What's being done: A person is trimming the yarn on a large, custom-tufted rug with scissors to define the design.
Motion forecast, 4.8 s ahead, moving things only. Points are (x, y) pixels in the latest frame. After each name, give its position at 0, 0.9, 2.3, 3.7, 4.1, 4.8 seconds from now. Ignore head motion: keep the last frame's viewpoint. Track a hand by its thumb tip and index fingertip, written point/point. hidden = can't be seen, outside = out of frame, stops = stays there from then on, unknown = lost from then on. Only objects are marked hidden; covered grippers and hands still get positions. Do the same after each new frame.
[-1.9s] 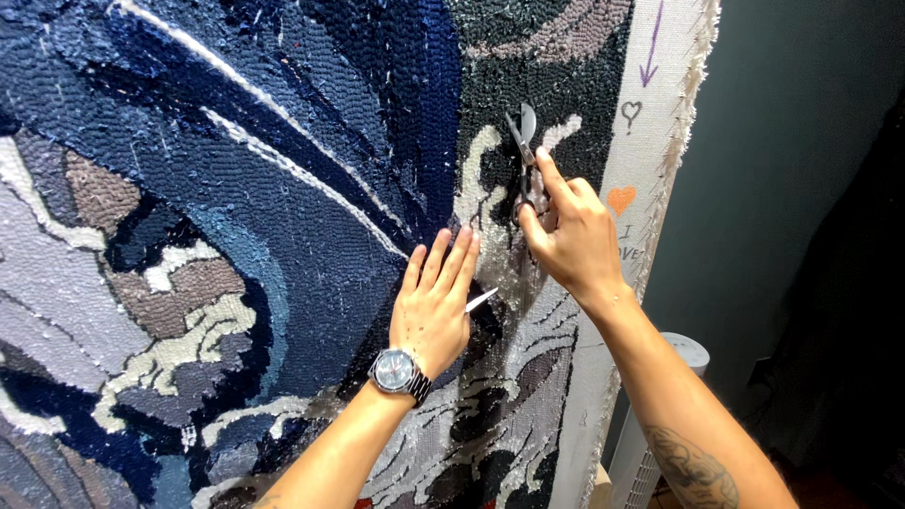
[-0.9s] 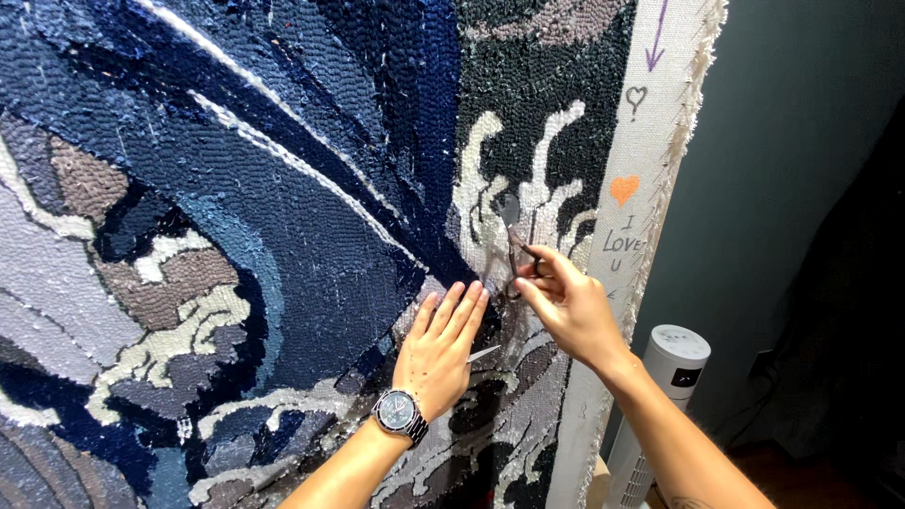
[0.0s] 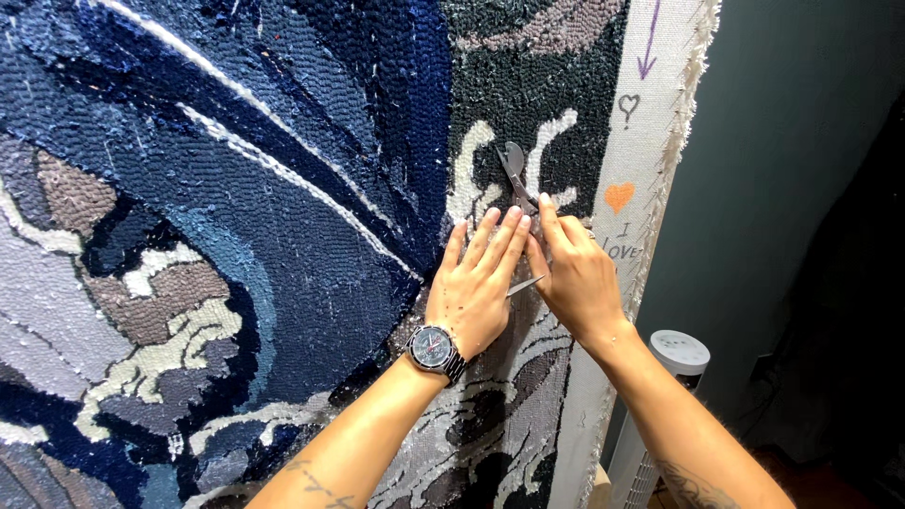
metal duckbill scissors: (522, 194) (504, 199) (487, 198) (463, 196) (453, 179) (448, 193)
thin metal tweezers: (522, 286) (516, 284) (501, 279) (480, 281) (472, 265) (462, 280)
left hand: (495, 282)/(527, 221) (495, 275)/(519, 219) (480, 276)/(499, 215) (460, 281)/(476, 214) (453, 267)/(466, 201) (443, 281)/(456, 213)
right hand: (528, 241)/(540, 197) (521, 248)/(524, 203) (505, 244)/(502, 201) (487, 239)/(475, 199) (479, 231)/(463, 185) (464, 240)/(460, 192)

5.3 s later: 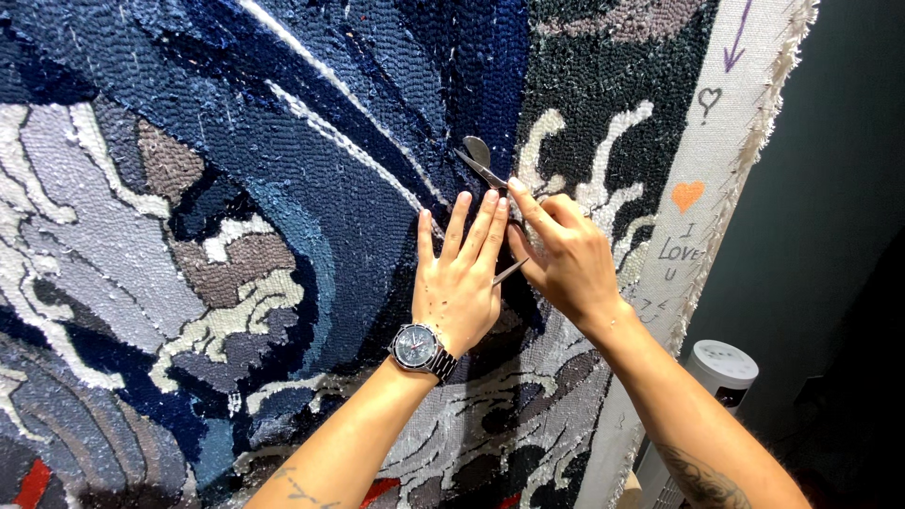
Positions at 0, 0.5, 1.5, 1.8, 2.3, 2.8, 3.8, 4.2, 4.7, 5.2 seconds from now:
metal duckbill scissors: (498, 182) (489, 185) (476, 179) (490, 199) (500, 209) (499, 219) (505, 237) (499, 215) (491, 205) (485, 196)
thin metal tweezers: (508, 271) (501, 271) (493, 266) (500, 289) (509, 298) (508, 305) (505, 318) (499, 301) (497, 290) (493, 283)
left hand: (487, 272)/(506, 202) (480, 277)/(498, 205) (472, 273)/(488, 199) (481, 290)/(498, 218) (490, 298)/(508, 230) (490, 304)/(508, 239) (486, 315)/(509, 254) (480, 299)/(501, 235) (479, 293)/(496, 224) unknown
right hand: (513, 233)/(511, 182) (507, 234)/(502, 188) (498, 229)/(490, 182) (505, 246)/(502, 198) (514, 256)/(511, 212) (512, 264)/(511, 224) (512, 280)/(512, 240) (505, 262)/(510, 218) (505, 249)/(503, 205) (500, 242)/(496, 195)

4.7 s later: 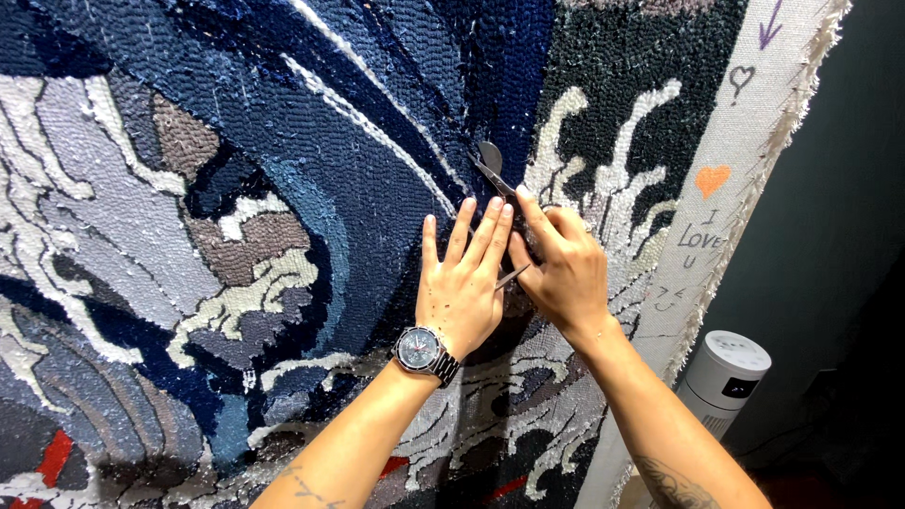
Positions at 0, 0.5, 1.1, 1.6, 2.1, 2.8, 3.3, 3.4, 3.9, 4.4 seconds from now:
metal duckbill scissors: (506, 189) (500, 179) (493, 170) (490, 171) (485, 167) (472, 161) (479, 178) (484, 192) stops
thin metal tweezers: (511, 276) (506, 269) (501, 260) (500, 258) (498, 255) (492, 249) (492, 268) (491, 281) (490, 275) (486, 273)
right hand: (519, 235)/(519, 190) (514, 227)/(511, 179) (506, 219)/(503, 167) (505, 219)/(501, 167) (502, 214)/(497, 164) (499, 212)/(484, 165) (498, 229)/(492, 181) (499, 239)/(498, 194) (499, 240)/(491, 196) (492, 236)/(491, 190)

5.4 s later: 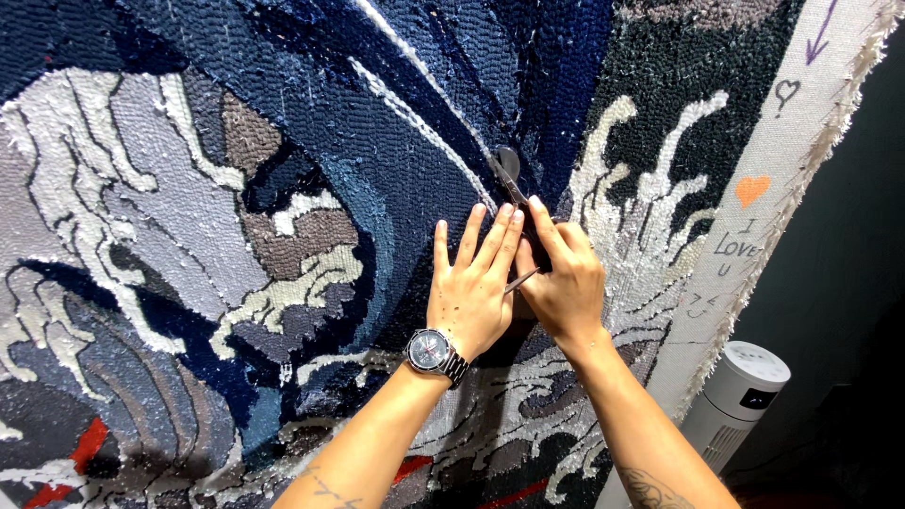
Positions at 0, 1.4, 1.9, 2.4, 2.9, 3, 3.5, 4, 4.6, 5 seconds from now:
metal duckbill scissors: (516, 194) (504, 178) (502, 170) (499, 165) (493, 154) (494, 152) (492, 179) (475, 160) (447, 193) (414, 188)
thin metal tweezers: (519, 281) (511, 266) (508, 258) (507, 253) (505, 244) (501, 244) (496, 267) (487, 249) (465, 279) (439, 269)
left hand: (502, 281)/(523, 215) (492, 268)/(511, 199) (488, 260)/(508, 191) (489, 255)/(506, 185) (486, 249)/(502, 175) (484, 248)/(501, 175) (482, 271)/(494, 199) (469, 256)/(480, 183) (452, 285)/(454, 214) (425, 279)/(423, 203)
right hand: (526, 243)/(529, 201) (518, 229)/(515, 186) (515, 222)/(512, 178) (516, 216)/(511, 171) (513, 206)/(506, 159) (508, 204)/(507, 154) (504, 226)/(505, 180) (491, 209)/(488, 162) (468, 236)/(460, 195) (442, 228)/(425, 187)

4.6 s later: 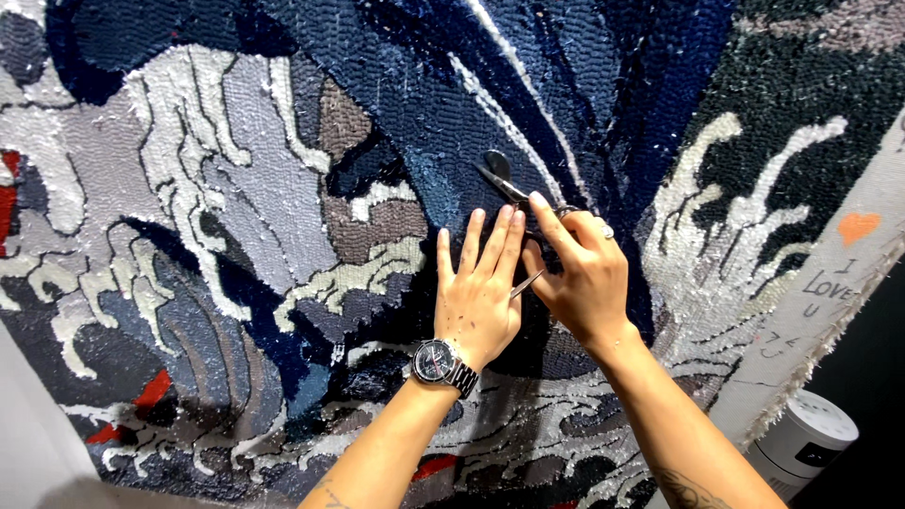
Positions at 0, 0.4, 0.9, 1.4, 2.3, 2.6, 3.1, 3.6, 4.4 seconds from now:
metal duckbill scissors: (518, 195) (486, 187) (483, 187) (479, 185) (485, 205) (487, 208) (487, 216) (478, 213) (464, 198)
thin metal tweezers: (525, 284) (500, 271) (500, 275) (498, 270) (504, 291) (499, 295) (490, 305) (480, 296) (463, 282)
left hand: (509, 288)/(522, 217) (483, 280)/(492, 203) (482, 282)/(491, 207) (479, 277)/(487, 202) (488, 300)/(494, 225) (485, 300)/(492, 227) (478, 307)/(488, 234) unknown
right hand: (533, 241)/(532, 198) (508, 230)/(498, 187) (507, 232)/(500, 190) (510, 226)/(492, 187) (510, 249)/(500, 209) (513, 250)/(502, 210) (506, 258)/(500, 218) (500, 255)/(489, 219) (487, 250)/(473, 208)

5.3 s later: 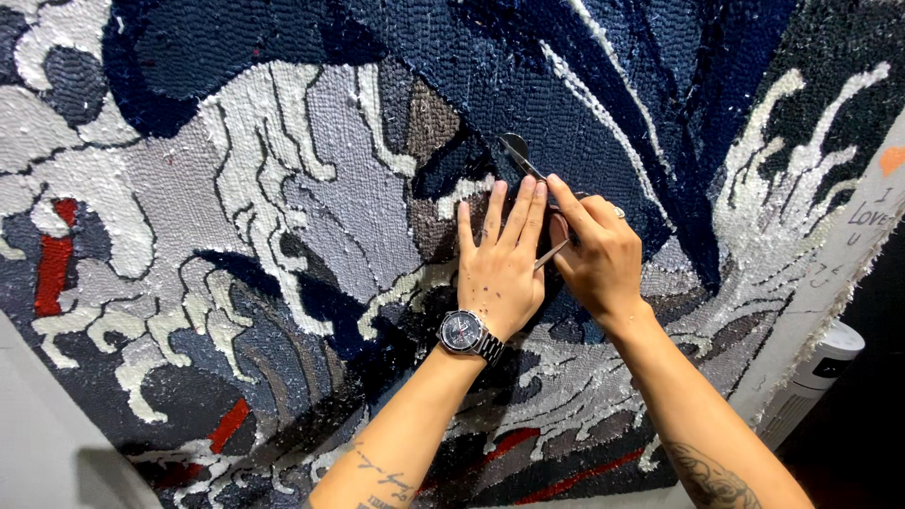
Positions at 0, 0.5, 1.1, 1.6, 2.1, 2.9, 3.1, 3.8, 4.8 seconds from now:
metal duckbill scissors: (534, 173) (538, 173) (532, 170) (528, 167) (531, 162) (516, 160) (512, 161) (502, 149) (488, 144)
thin metal tweezers: (549, 254) (554, 255) (545, 252) (542, 247) (546, 242) (530, 244) (526, 244) (515, 235) (506, 229)
left hand: (528, 259)/(542, 187) (533, 261)/(545, 189) (524, 261)/(536, 185) (522, 256)/(533, 182) (523, 251)/(537, 176) (510, 251)/(522, 178) (507, 249)/(518, 176) (494, 236)/(506, 165) (485, 232)/(495, 160)
right hand: (556, 221)/(549, 180) (558, 216)/(551, 178) (548, 215)/(546, 171) (546, 213)/(544, 170) (555, 208)/(546, 167) (535, 209)/(531, 166) (534, 207)/(524, 168) (517, 201)/(518, 153) (514, 195)/(503, 151)

